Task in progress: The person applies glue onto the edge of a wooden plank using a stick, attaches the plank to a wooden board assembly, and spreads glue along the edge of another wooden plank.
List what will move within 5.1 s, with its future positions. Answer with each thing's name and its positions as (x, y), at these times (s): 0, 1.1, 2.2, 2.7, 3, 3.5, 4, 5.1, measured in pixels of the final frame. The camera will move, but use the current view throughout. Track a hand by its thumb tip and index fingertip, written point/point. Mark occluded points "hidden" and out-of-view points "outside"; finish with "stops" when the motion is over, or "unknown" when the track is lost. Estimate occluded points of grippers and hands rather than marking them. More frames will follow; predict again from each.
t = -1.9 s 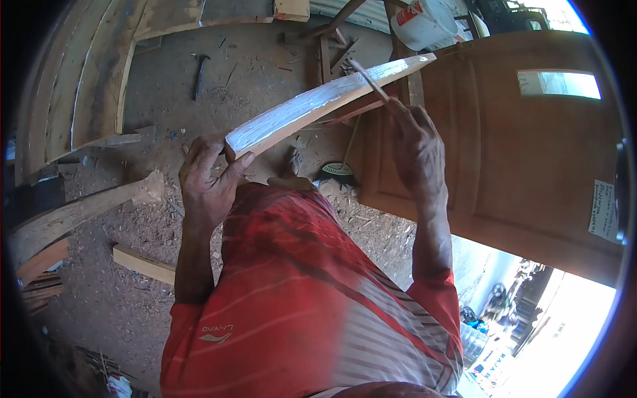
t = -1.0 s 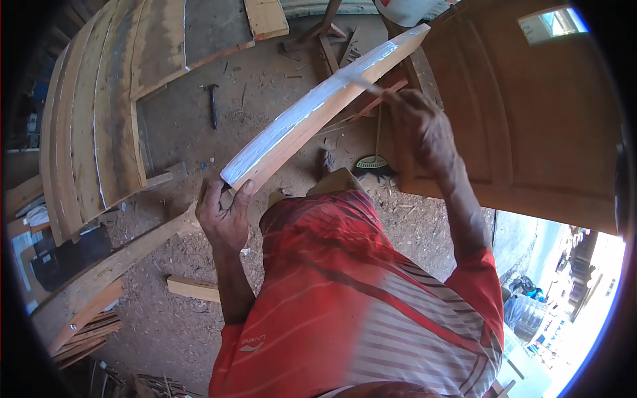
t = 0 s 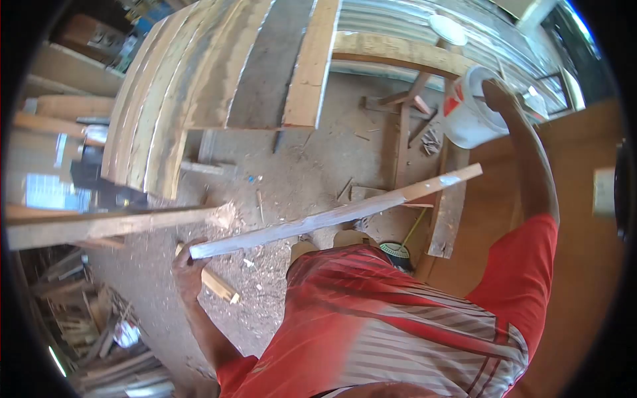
wooden plank with glue-coated edge: (338, 215) (348, 199) (350, 200) (355, 211) (355, 216) (357, 213) (348, 196) (324, 199)
flat wooden glue stick: (482, 98) (498, 167) (527, 120) (485, 98) (489, 100) (495, 105) (515, 153) (429, 202)
left hand: (209, 258)/(202, 242) (205, 235)/(198, 220) (202, 242)/(199, 224) (195, 237)/(193, 226) (193, 232)/(189, 220) (195, 237)/(189, 223) (179, 235)/(175, 210) (185, 236)/(183, 211)
right hand: (487, 91)/(487, 92) (508, 192)/(506, 178) (544, 147)/(540, 142) (498, 102)/(495, 102) (488, 108)/(486, 107) (501, 108)/(508, 107) (518, 168)/(514, 157) (439, 232)/(437, 215)

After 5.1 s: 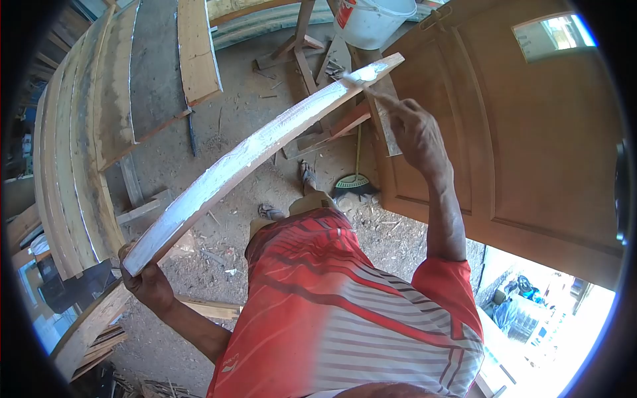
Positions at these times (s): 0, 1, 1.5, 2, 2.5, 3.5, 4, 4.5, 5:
wooden plank with glue-coated edge: (261, 146) (262, 145) (268, 138) (269, 141) (272, 141) (275, 139) (277, 135) (274, 137) (271, 138)
flat wooden glue stick: (368, 91) (392, 81) (402, 67) (402, 71) (407, 69) (412, 64) (414, 62) (415, 62) (408, 61)
left hand: (147, 269)/(132, 245) (144, 272)/(127, 249) (139, 270)/(123, 245) (137, 279)/(121, 254) (133, 283)/(117, 254) (121, 277)/(105, 249) (120, 271)/(104, 243) stops
right hand: (394, 113)/(382, 98) (390, 109)/(392, 99) (411, 91)/(408, 79) (418, 93)/(412, 80) (424, 91)/(419, 79) (425, 84)/(421, 71) (426, 83)/(424, 72) (427, 84)/(425, 73) (423, 80)/(419, 70)

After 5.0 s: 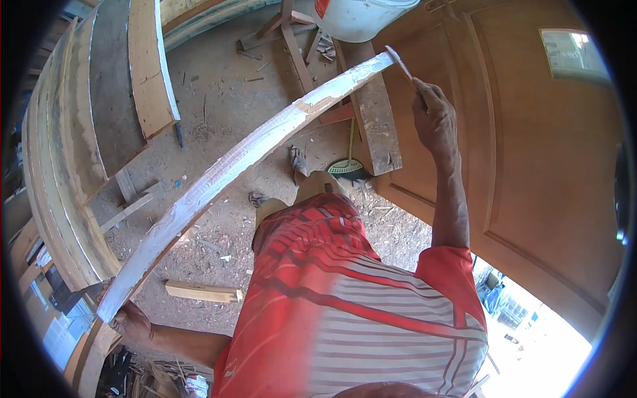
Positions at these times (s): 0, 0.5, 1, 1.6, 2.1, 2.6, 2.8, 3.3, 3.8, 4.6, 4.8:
wooden plank with glue-coated edge: (239, 160) (236, 168) (235, 169) (229, 184) (224, 197) (227, 193) (230, 189) (238, 185) (222, 212) (213, 252) (209, 258)
flat wooden glue stick: (403, 67) (380, 86) (392, 88) (329, 139) (346, 137) (383, 90) (338, 133) (395, 73) (316, 157) (350, 141) (280, 213)
left hand: (118, 320)/(100, 293) (126, 323)/(107, 296) (128, 326)/(109, 298) (137, 333)/(116, 307) (146, 336)/(123, 310) (149, 338)/(128, 312) (149, 338)/(128, 313) (148, 342)/(128, 319) (153, 334)/(133, 314) (171, 335)/(148, 318) (174, 338)/(150, 321)
right hand: (420, 94)/(417, 80) (400, 121)/(394, 103) (409, 119)/(405, 103) (360, 184)/(356, 163) (368, 177)/(363, 157) (402, 119)/(397, 102) (371, 163)/(360, 145) (412, 95)/(408, 82) (348, 189)/(340, 170) (376, 174)/(368, 156) (317, 239)/(302, 224)

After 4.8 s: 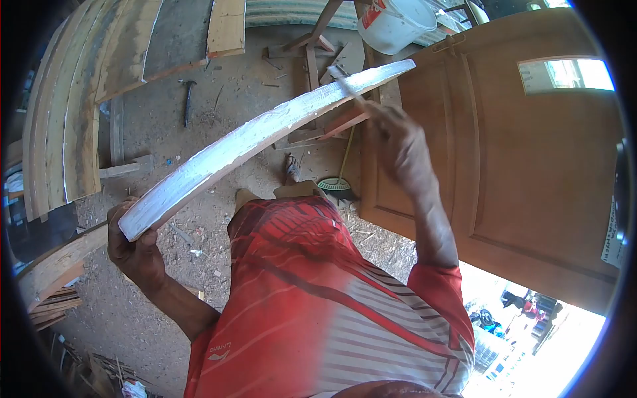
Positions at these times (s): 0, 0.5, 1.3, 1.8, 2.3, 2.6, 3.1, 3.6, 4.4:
wooden plank with glue-coated edge: (261, 131) (265, 128) (271, 132) (257, 158) (269, 150) (272, 143) (263, 137) (247, 141) (242, 144)
flat wooden glue stick: (354, 94) (318, 130) (372, 88) (289, 138) (400, 99) (390, 81) (376, 101) (351, 108) (373, 105)
left hand: (155, 233)/(131, 205) (148, 227)/(131, 201) (138, 238)/(127, 211) (161, 246)/(142, 221) (169, 239)/(142, 217) (166, 234)/(141, 213) (163, 225)/(134, 199) (158, 219)/(133, 193) (145, 206)/(135, 201)
right hand: (377, 122)/(368, 106) (349, 163)/(340, 139) (365, 110)/(368, 100) (297, 171)/(301, 157) (417, 130)/(413, 116) (399, 104)/(399, 93) (384, 132)/(385, 116) (358, 148)/(358, 130) (393, 122)/(395, 114)

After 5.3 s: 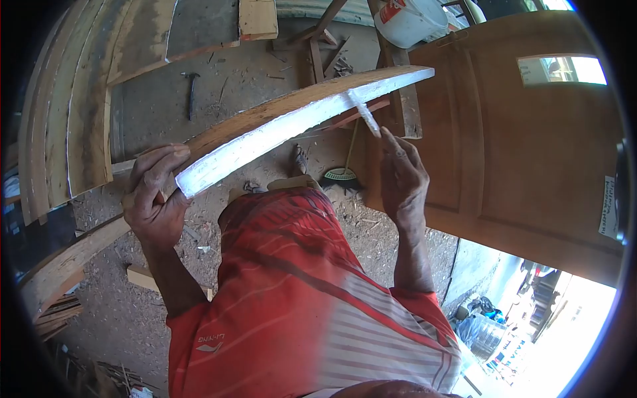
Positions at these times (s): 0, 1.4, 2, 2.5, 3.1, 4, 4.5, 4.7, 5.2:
wooden plank with glue-coated edge: (299, 113) (288, 115) (304, 131) (303, 118) (307, 115) (293, 113) (290, 117) (292, 119) (278, 119)
flat wooden glue stick: (368, 118) (319, 113) (385, 114) (394, 113) (393, 103) (303, 152) (338, 119) (328, 119) (278, 134)
left hand: (201, 185)/(179, 152) (206, 182)/(177, 149) (216, 202)/(199, 171) (198, 189)/(181, 158) (206, 186)/(178, 153) (195, 182)/(173, 154) (207, 184)/(178, 156) (215, 188)/(181, 158) (217, 189)/(181, 155)
right hand: (384, 154)/(386, 129) (339, 165)/(335, 134) (410, 133)/(406, 123) (406, 150)/(405, 126) (396, 140)/(399, 118) (340, 193)/(330, 165) (333, 159)/(340, 132) (312, 151)/(327, 130) (275, 169)/(280, 144)

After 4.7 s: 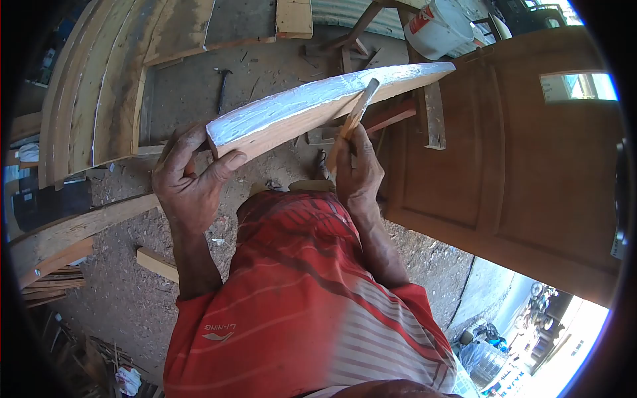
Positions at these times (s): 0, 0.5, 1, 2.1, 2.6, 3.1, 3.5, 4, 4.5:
wooden plank with glue-coated edge: (323, 99) (311, 97) (307, 94) (303, 102) (291, 102) (283, 102) (282, 100) (289, 97) (323, 92)
flat wooden glue stick: (356, 112) (308, 118) (259, 126) (340, 108) (280, 131) (244, 141) (254, 131) (293, 102) (327, 99)
left hand: (243, 156)/(215, 122) (245, 157)/(215, 120) (239, 161)/(210, 114) (239, 161)/(216, 127) (236, 159)/(211, 127) (234, 156)/(209, 125) (231, 153)/(209, 119) (231, 149)/(207, 121) (225, 144)/(205, 121)
right hand: (338, 142)/(354, 122) (301, 152)/(309, 125) (277, 167)/(274, 136) (377, 156)/(365, 125) (336, 172)/(318, 132) (298, 189)/(277, 143) (308, 179)/(280, 136) (335, 161)/(316, 117) (369, 150)/(355, 115)

